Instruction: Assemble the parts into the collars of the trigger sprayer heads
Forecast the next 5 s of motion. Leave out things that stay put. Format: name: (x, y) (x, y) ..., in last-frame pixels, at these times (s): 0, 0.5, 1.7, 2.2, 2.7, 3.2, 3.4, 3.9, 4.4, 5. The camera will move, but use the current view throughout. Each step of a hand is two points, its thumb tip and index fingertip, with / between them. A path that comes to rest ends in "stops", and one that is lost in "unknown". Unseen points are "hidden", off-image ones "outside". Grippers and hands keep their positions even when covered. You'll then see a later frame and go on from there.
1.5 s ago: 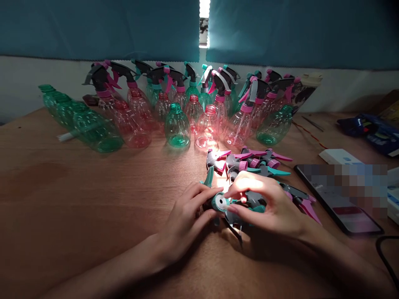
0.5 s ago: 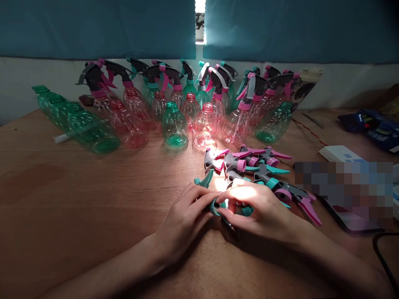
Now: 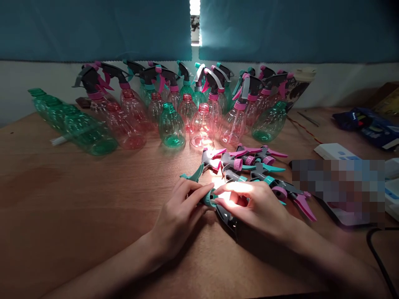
teal and grey trigger sprayer head: (202, 188) (205, 187) (248, 147) hidden hidden hidden hidden hidden hidden hidden
teal and grey trigger sprayer head: (228, 219) (228, 219) (228, 219) (228, 219) (239, 213) (215, 192) (192, 186) (208, 185) (201, 186) (199, 188)
teal and grey trigger sprayer head: hidden hidden (253, 201) (253, 201) (255, 195) (246, 187) (244, 187) (245, 195) (245, 199) hidden
white ring gasket: hidden hidden hidden hidden hidden hidden (197, 192) (211, 191) (204, 193) (203, 193)
left hand: (204, 201)/(215, 187) (206, 201)/(218, 186) (240, 163)/(256, 154) (240, 183)/(252, 182) (248, 227)/(242, 209) (224, 212)/(221, 205) (205, 203)/(202, 181) (216, 203)/(218, 184) (203, 203)/(208, 187) (203, 203)/(210, 186)
right hand: (220, 199)/(222, 204) (221, 198)/(219, 201) (322, 272)/(315, 270) (314, 231)/(309, 216) (250, 217)/(251, 172) (242, 201)/(244, 165) (238, 201)/(242, 162) (223, 195)/(222, 165) (216, 171)/(212, 165) (205, 198)/(206, 189)

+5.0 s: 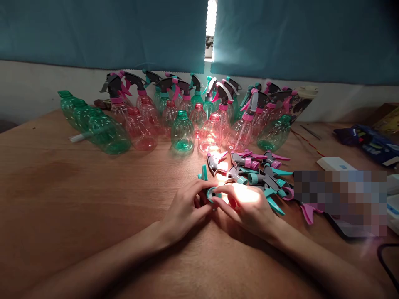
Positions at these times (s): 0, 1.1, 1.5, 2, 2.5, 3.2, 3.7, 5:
white ring gasket: (213, 194) (212, 193) (212, 193) (214, 196) (216, 199) (221, 191) (224, 186) (219, 198)
right hand: (215, 199)/(215, 191) (209, 216)/(211, 192) (206, 216)/(214, 188) (208, 218)/(212, 192) (210, 214)/(214, 192) (210, 216)/(221, 213) (229, 183)/(223, 185) (230, 183)/(238, 175)

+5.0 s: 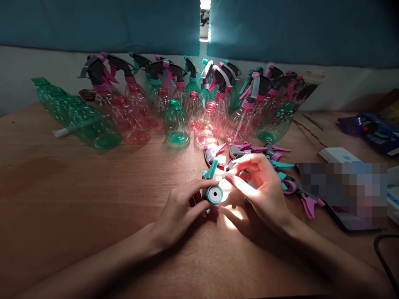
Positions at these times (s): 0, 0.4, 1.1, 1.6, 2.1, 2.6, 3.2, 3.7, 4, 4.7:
teal and grey trigger sprayer head: (211, 188) (209, 187) (208, 188) (209, 190) (208, 188) (207, 187) (209, 187) (189, 178) (144, 168) (149, 171)
white ring gasket: (215, 194) (213, 193) (214, 195) hidden hidden hidden (214, 194) (197, 183) (152, 172) hidden
left hand: (209, 202)/(219, 185) (208, 201)/(218, 181) (210, 201)/(219, 184) (211, 202)/(220, 189) (212, 201)/(222, 186) (211, 202)/(220, 183) (208, 203)/(216, 182) (196, 192)/(199, 176) (154, 179)/(158, 167) (219, 167)/(218, 161)
right hand: (227, 179)/(236, 171) (222, 198)/(217, 175) (222, 202)/(213, 170) (218, 200)/(214, 168) (224, 199)/(212, 171) (218, 196)/(215, 172) (223, 200)/(217, 191) (235, 185)/(239, 177) (233, 183)/(230, 179) (262, 156)/(252, 160)

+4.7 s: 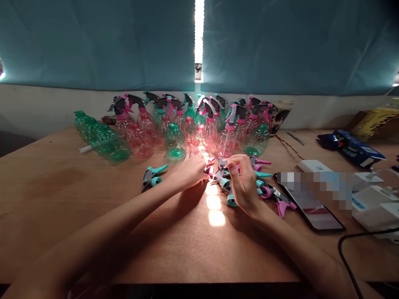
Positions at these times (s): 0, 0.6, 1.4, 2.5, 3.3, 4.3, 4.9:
pink and grey trigger sprayer head: (209, 170) (196, 185) (194, 191) (195, 191) (197, 193) (198, 188) (200, 194)
white ring gasket: hidden (200, 188) (194, 193) (196, 193) (200, 197) hidden hidden
left hand: (209, 177)/(209, 172) (198, 192)/(200, 185) (196, 202)/(198, 192) (195, 200)/(200, 189) (198, 205)/(205, 192) (200, 207)/(207, 198) (197, 206)/(205, 193)
right hand: (231, 164)/(227, 168) (214, 177)/(212, 182) (199, 200)/(197, 190) (196, 202)/(199, 189) (198, 205)/(199, 194) (198, 203)/(198, 211) (202, 198)/(204, 205)

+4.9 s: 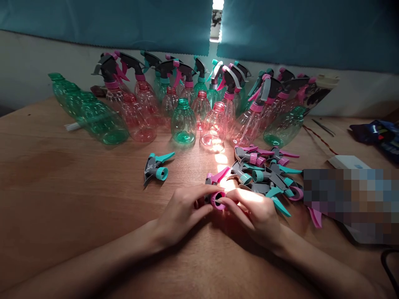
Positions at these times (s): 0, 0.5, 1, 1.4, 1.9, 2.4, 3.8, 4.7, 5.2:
pink and grey trigger sprayer head: (216, 193) (208, 182) (208, 181) (218, 192) (205, 178) (207, 178) (212, 191) (208, 185) (207, 186)
white ring gasket: hidden (228, 186) (235, 190) (242, 230) (242, 230) (235, 255) (217, 194) (214, 191) (212, 189)
left hand: (212, 206)/(222, 191) (209, 195)/(216, 182) (211, 193)/(215, 181) (218, 204)/(227, 191) (211, 189)/(210, 178) (212, 191)/(212, 179) (213, 201)/(218, 184) (211, 196)/(216, 185) (209, 196)/(215, 188)
right hand: (224, 202)/(223, 208) (230, 185)/(239, 187) (238, 186)/(237, 202) (235, 184)/(235, 200) (244, 248)/(247, 236) (233, 255)/(236, 252) (225, 196)/(218, 183) unknown

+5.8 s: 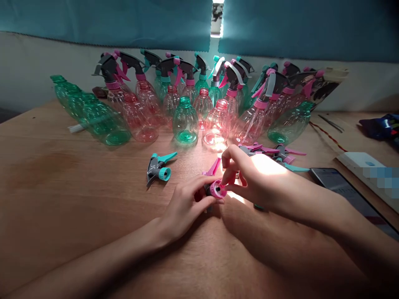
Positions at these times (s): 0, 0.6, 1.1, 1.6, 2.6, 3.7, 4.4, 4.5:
pink and grey trigger sprayer head: (214, 186) (214, 190) (216, 191) (214, 183) (197, 172) (177, 162) stops
white ring gasket: (219, 189) (219, 191) (220, 193) (217, 186) (203, 178) hidden hidden hidden
left hand: (219, 197)/(224, 183) (218, 201)/(218, 199) (215, 199)/(221, 202) (215, 193)/(219, 195) (199, 185)/(206, 173) unknown
right hand: (226, 183)/(222, 171) (220, 192)/(204, 162) (228, 195)/(223, 193) (229, 190)/(227, 196) (239, 171)/(231, 162) (303, 156)/(293, 148) (232, 156)/(236, 167) (234, 154)/(241, 164)

